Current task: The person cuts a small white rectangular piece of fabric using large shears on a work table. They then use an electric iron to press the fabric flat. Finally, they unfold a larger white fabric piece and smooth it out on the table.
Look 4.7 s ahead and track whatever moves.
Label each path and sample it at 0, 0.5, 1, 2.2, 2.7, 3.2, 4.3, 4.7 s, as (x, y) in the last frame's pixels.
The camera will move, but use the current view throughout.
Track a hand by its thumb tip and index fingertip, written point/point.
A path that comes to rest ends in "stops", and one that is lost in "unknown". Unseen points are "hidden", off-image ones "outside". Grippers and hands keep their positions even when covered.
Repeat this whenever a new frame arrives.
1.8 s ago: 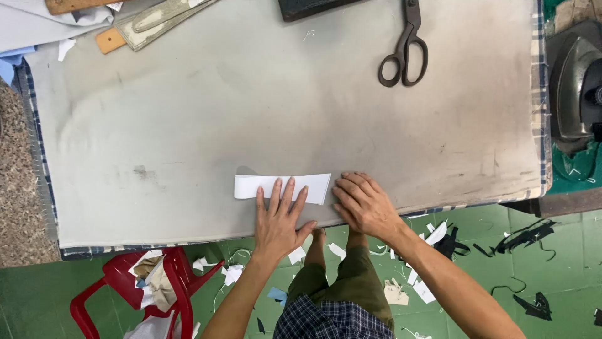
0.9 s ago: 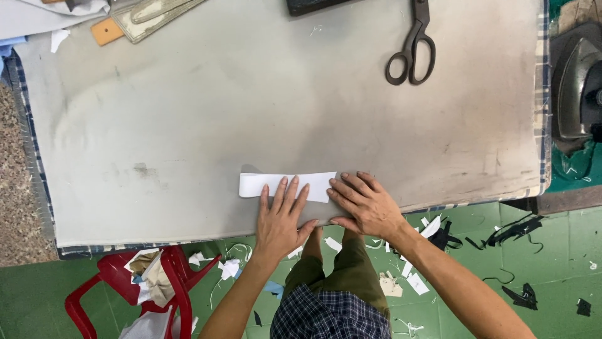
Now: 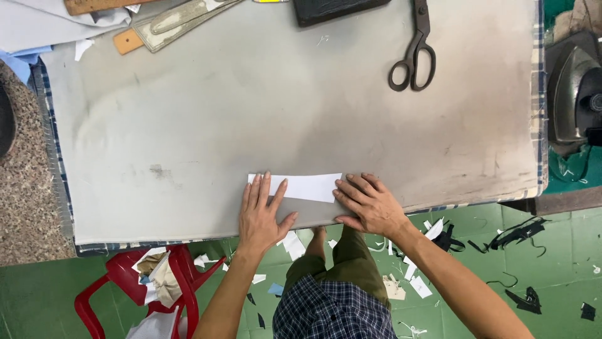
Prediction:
left hand: (298, 212)/(286, 181) (297, 210)/(287, 181) (296, 209)/(289, 182) (317, 190)/(285, 181) (322, 188)/(290, 180) (308, 195)/(280, 188) (322, 188)/(290, 179) (323, 188)/(290, 181)
right hand: (334, 218)/(333, 193) (334, 218)/(332, 192) (337, 218)/(334, 191) (360, 198)/(337, 187) (362, 197)/(335, 186) (362, 196)/(335, 185) (356, 186)/(347, 168) (354, 188)/(336, 177)

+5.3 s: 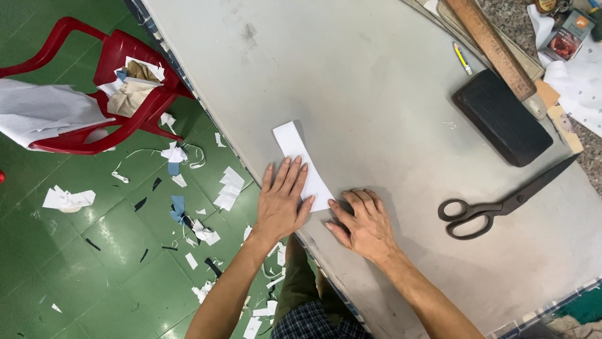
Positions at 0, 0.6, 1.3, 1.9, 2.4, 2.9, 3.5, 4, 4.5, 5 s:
large dark metal shears: (506, 205) (505, 210) (487, 229) (400, 235) (350, 168) (349, 164) (348, 164) (349, 165) (348, 165) (384, 269)
left hand: (314, 197)/(308, 165) (313, 198)/(307, 166) (311, 197)/(305, 167) (311, 194)/(305, 166) (313, 197)/(308, 166) (302, 189)/(296, 159) (314, 194)/(309, 164) stops
right hand: (329, 223)/(329, 203) (455, 214)/(465, 206) (464, 271)/(461, 240) (393, 282)/(393, 265) (336, 203)/(361, 186) (329, 201)/(360, 181) (328, 201)/(359, 181) (330, 201)/(357, 182) (329, 202)/(357, 182) (390, 318)/(389, 296)

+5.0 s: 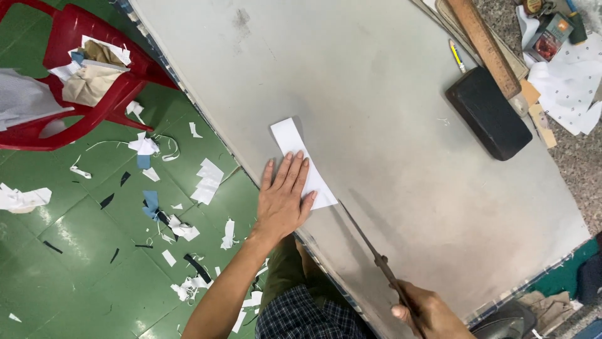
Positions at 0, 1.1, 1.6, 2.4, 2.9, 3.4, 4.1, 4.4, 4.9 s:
large dark metal shears: (381, 261) (362, 247) (363, 247) (364, 246) (364, 247) (364, 247) (365, 247) (358, 239) (355, 234)
right hand: (393, 309)/(386, 285) (371, 285)/(364, 279) (373, 285)/(366, 279) (372, 282)/(368, 279) (371, 282)/(369, 280) (371, 284)/(370, 279) (374, 283)/(369, 281) (369, 275)/(363, 274) (363, 270)/(361, 271)

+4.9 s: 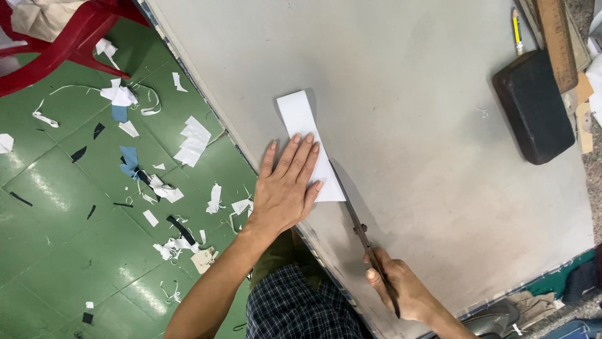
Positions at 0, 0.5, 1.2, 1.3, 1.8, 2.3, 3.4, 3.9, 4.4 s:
small folded white fabric strip: (309, 147) (309, 147) (310, 148) (311, 148) (311, 148) (312, 147) (292, 141) (486, 125) (372, 172)
large dark metal shears: (360, 229) (358, 231) (360, 227) (360, 228) (358, 228) (358, 225) (432, 223) (388, 234) (383, 234)
left hand: (322, 181)/(318, 143) (322, 181)/(318, 144) (322, 182)/(318, 144) (323, 182)/(318, 144) (322, 180)/(318, 143) (322, 181)/(319, 143) (316, 187)/(329, 161) (522, 192)/(545, 198) (258, 133)/(287, 135)
right hand: (368, 272)/(362, 267) (363, 271)/(360, 269) (368, 269)/(363, 266) (365, 271)/(362, 268) (363, 270)/(361, 270) (364, 268)/(360, 265) (402, 234)/(403, 241) (352, 234)/(361, 243) (353, 232)/(359, 243)

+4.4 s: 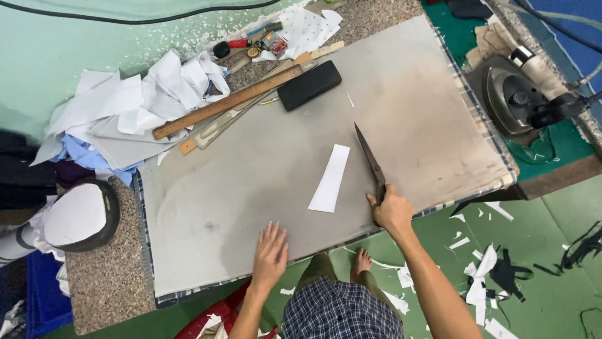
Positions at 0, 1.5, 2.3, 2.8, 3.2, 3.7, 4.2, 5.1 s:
large dark metal shears: (378, 175) (317, 280) (317, 262) (319, 252) (320, 248) (320, 247) (321, 249) (323, 231)
left hand: (286, 246)/(288, 230) (319, 196)/(333, 177) (318, 196)/(332, 176) stops
right hand: (370, 197)/(386, 192) (299, 298)/(302, 301) (303, 284)/(299, 282) (302, 270)/(301, 272) (301, 266)/(301, 269) (302, 262)/(302, 268) (301, 264)/(301, 275) (305, 245)/(305, 258)

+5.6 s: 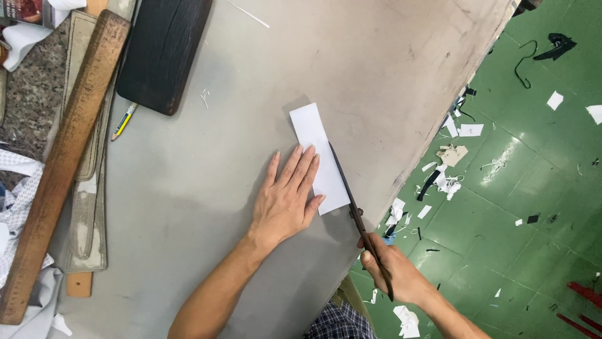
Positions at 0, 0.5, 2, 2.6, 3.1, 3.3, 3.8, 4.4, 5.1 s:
small folded white fabric strip: (319, 157) (320, 161) (333, 204) (295, 223) (287, 214) (287, 217) (289, 221) (285, 211) (284, 210)
large dark metal shears: (356, 213) (453, 217) (355, 71) (357, 73) (376, 98) (404, 126) (439, 131) (404, 150) (399, 152)
left hand: (325, 193)/(318, 155) (321, 193)/(314, 156) (307, 221)/(277, 234) (297, 230)/(268, 233) (327, 215)/(291, 220) (327, 217)/(290, 224) (323, 220)/(287, 232) (319, 206)/(284, 207) (318, 206)/(283, 207)
right hand: (361, 255)/(356, 252) (443, 234)/(426, 236) (381, 109)/(383, 76) (379, 113)/(384, 79) (423, 121)/(410, 105) (456, 143)/(441, 130) (491, 144)/(472, 128) (446, 158)/(437, 156) (442, 169)/(433, 155)

